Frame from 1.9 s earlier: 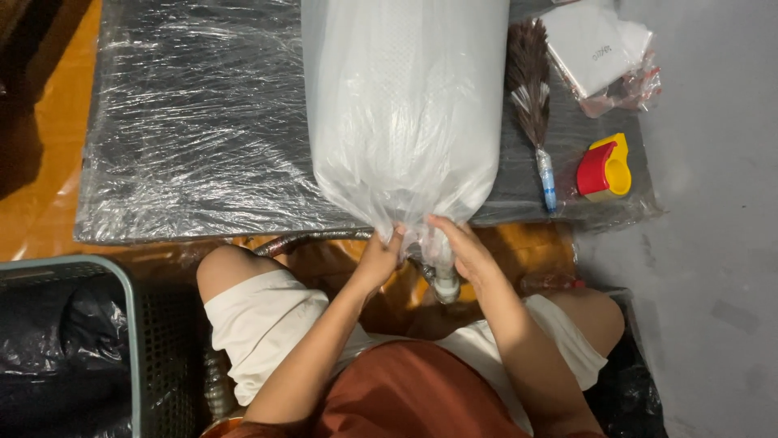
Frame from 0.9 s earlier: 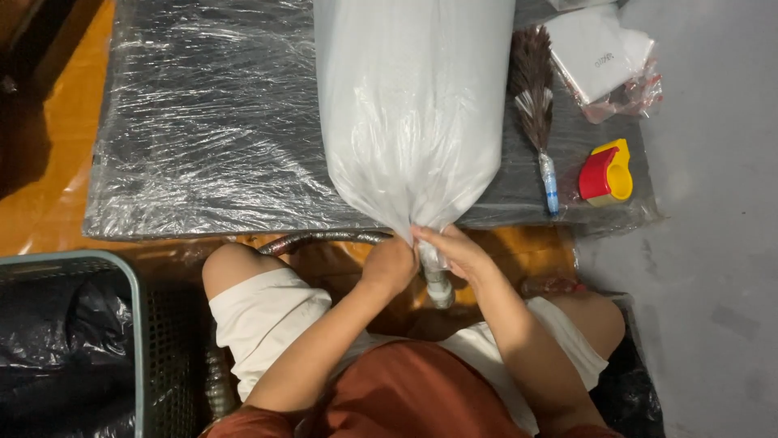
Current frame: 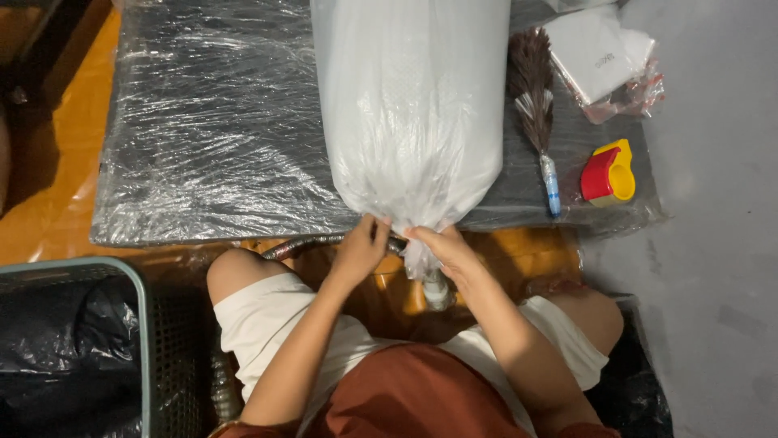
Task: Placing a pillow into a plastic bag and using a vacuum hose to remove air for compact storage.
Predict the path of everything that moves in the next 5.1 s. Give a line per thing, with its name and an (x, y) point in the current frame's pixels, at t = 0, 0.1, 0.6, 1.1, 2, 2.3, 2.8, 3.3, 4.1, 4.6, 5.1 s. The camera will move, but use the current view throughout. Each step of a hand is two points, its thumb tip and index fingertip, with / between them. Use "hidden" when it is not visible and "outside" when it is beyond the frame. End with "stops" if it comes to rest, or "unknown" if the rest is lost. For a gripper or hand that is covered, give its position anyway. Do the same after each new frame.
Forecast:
white pillow in clear plastic bag: (413, 92) (413, 90) (411, 82) (408, 89) (380, 188) (388, 182) (397, 154) (412, 97) (426, 108) stops
gray vacuum hose: (314, 240) (313, 240) (311, 241) (296, 247) (293, 280) (306, 272) (318, 261) (316, 256) (371, 238) (380, 235) (382, 234)
left hand: (388, 224)/(383, 232) (394, 219)/(391, 229) (399, 215)/(395, 226) (391, 222)/(390, 231) outside outside outside unknown
right hand: (401, 233)/(425, 215) (403, 236)/(423, 216) (407, 229)/(417, 219) (407, 242)/(419, 225) (428, 284)/(404, 269) (419, 241)/(413, 239) (426, 228)/(421, 227) (420, 234)/(423, 232) (425, 257)/(418, 254) stops

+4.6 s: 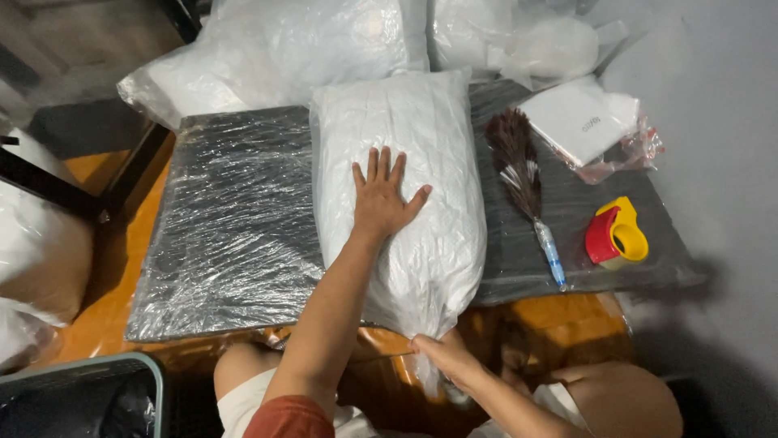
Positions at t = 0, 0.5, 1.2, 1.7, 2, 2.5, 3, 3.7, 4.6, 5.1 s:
white pillow in clear plastic bag: (400, 198) (400, 199) (398, 199) (396, 198) (394, 201) (391, 201) (392, 202) (391, 202) (391, 205) (392, 212)
gray vacuum hose: (368, 325) (370, 324) (371, 325) (372, 324) (371, 326) (371, 329) (371, 329) (371, 327) (366, 326) (345, 341)
left hand: (427, 189)/(399, 156) (425, 189)/(397, 157) (422, 190)/(395, 160) (421, 191)/(394, 162) (419, 193)/(393, 163) (417, 196)/(393, 166) (417, 196)/(393, 167) (417, 197)/(393, 168) (415, 199)/(391, 168) (347, 217)/(325, 234)

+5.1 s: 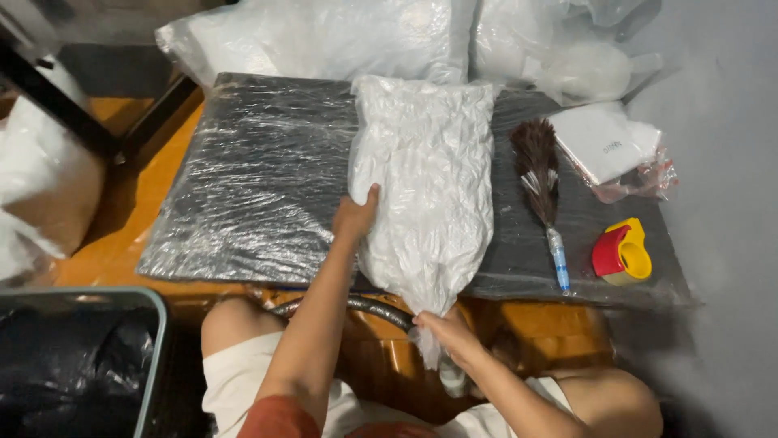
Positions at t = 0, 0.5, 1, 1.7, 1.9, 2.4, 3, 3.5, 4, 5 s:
white pillow in clear plastic bag: (423, 189) (411, 201) (406, 208) (408, 203) stops
gray vacuum hose: (361, 304) (340, 307) (340, 299) hidden hidden hidden hidden hidden hidden hidden
left hand: (378, 187)/(351, 202) (365, 205)/(337, 210) (398, 198)/(374, 170) (407, 196)/(379, 161) stops
right hand: (422, 318)/(418, 312) (410, 338)/(412, 325) (420, 351)/(422, 334) (416, 355)/(418, 344) (416, 352)/(417, 343) (415, 350)/(414, 344) (411, 352)/(409, 347) stops

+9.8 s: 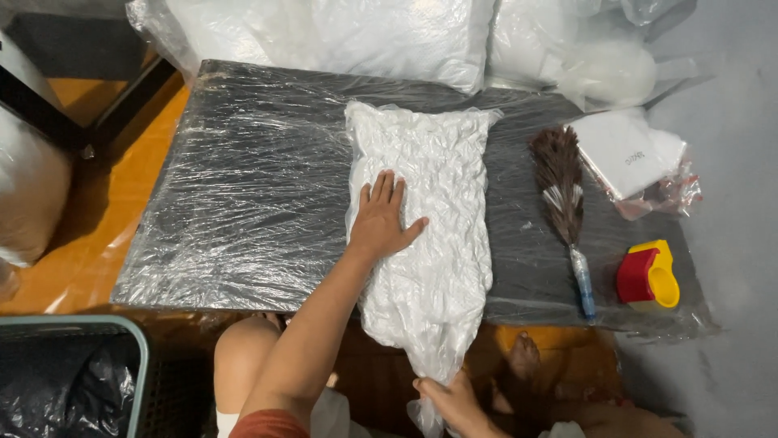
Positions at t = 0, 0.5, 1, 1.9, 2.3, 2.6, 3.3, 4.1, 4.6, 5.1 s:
white pillow in clear plastic bag: (421, 227) (419, 226) (415, 225) (420, 222) (418, 220) (415, 217) (419, 224) (420, 207) stops
left hand: (424, 220)/(398, 181) (414, 169)/(394, 152) (443, 133)/(412, 118) (403, 152)/(378, 126) (505, 262)/(484, 214) (498, 283)/(482, 236) (387, 245)/(350, 251) (435, 261)/(414, 224) (428, 261)/(414, 228) (423, 259)/(411, 229)
right hand: (423, 383)/(422, 373) (421, 381)/(419, 374) (417, 389)/(414, 365) (419, 386)/(416, 370) (421, 374)/(420, 372) (419, 376)/(417, 368) (425, 368)/(426, 351) (407, 362)/(425, 345) (413, 364)/(418, 358) (417, 364)/(415, 352)

